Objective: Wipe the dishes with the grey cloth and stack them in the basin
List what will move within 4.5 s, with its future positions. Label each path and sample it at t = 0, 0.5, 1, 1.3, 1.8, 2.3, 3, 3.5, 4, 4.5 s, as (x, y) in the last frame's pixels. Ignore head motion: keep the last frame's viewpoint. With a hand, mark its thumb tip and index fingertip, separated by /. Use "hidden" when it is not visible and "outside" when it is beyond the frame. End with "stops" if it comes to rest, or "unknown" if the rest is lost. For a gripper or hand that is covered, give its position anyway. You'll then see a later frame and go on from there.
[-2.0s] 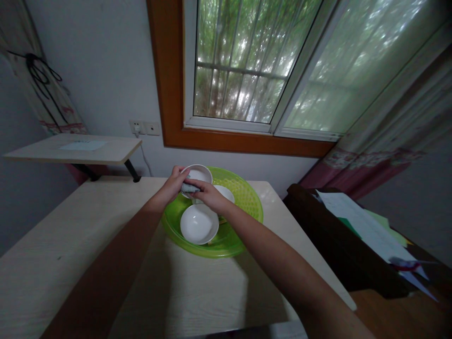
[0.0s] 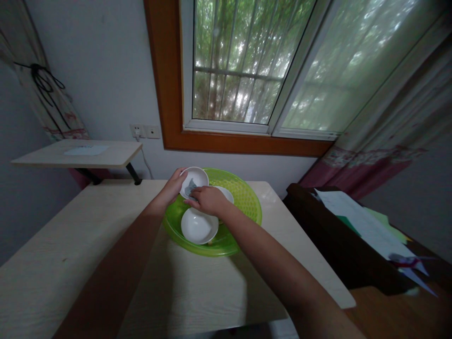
grey cloth: (191, 188) (186, 189) (195, 182) (195, 179) (191, 184) (185, 187) (207, 170) (203, 193) (208, 180) (213, 167)
left hand: (188, 172)/(189, 170) (185, 171)/(188, 169) (188, 173)/(186, 170) (186, 180)/(185, 172) (186, 169)/(186, 167) (183, 167)/(183, 165) (181, 166)/(181, 166) (180, 165)/(181, 166) (194, 174)/(195, 168) (191, 185)/(194, 172)
right hand: (187, 201)/(193, 198) (185, 202)/(181, 193) (200, 193)/(197, 191) (201, 191)/(198, 189) (199, 197)/(192, 193) (192, 202)/(181, 191) (217, 176)/(213, 173) (205, 179)/(203, 182) (207, 187)/(203, 183) (211, 180)/(207, 177)

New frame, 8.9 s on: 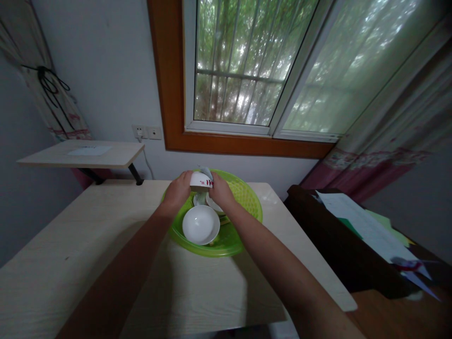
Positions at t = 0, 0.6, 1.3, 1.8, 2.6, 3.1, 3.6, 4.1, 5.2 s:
grey cloth: (206, 172) (212, 172) (216, 170) (209, 173) (211, 172) (215, 170) (213, 171) stops

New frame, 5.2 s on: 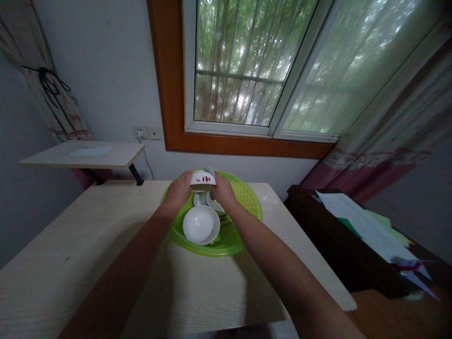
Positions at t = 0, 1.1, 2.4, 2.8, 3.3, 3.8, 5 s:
grey cloth: (210, 171) (210, 172) (202, 174) (199, 178) (212, 172) (212, 168) (198, 178)
right hand: (213, 183)/(209, 174) (214, 186)/(209, 173) (209, 187)/(206, 173) (206, 187)/(201, 172) (209, 185)/(206, 171) (211, 181)/(208, 173) (204, 187)/(200, 172)

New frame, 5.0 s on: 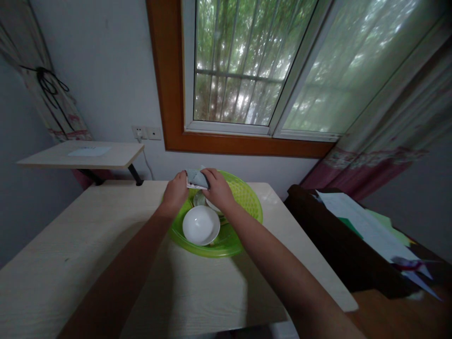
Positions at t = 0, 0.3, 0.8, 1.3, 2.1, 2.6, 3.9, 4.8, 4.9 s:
grey cloth: (198, 178) (206, 171) (208, 171) (205, 174) (208, 170) (209, 173) (205, 192) (198, 175) (202, 174)

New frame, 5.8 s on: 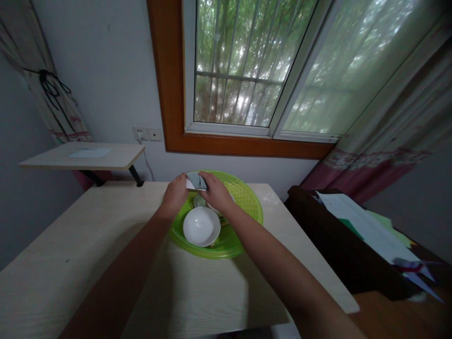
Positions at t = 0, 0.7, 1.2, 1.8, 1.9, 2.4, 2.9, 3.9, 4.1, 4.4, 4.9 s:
white bowl with red and black pattern: (196, 183) (204, 178) stops
grey cloth: (197, 180) (208, 196) (210, 179) (213, 199) (213, 199) (212, 189) (211, 196) (214, 175) (210, 175) (212, 196) (212, 180)
left hand: (184, 185)/(189, 181) (189, 183)/(193, 171) (186, 188)/(194, 179) (191, 183)/(192, 177) stops
right hand: (203, 191)/(198, 174) (213, 182)/(208, 179) (214, 187)/(210, 178) (212, 182)/(210, 181) (213, 184)/(211, 180) (215, 183)/(210, 178) (214, 182)/(211, 178) (216, 185)/(211, 178) (215, 186)/(210, 173) (216, 180)/(212, 174) (215, 187)/(211, 175)

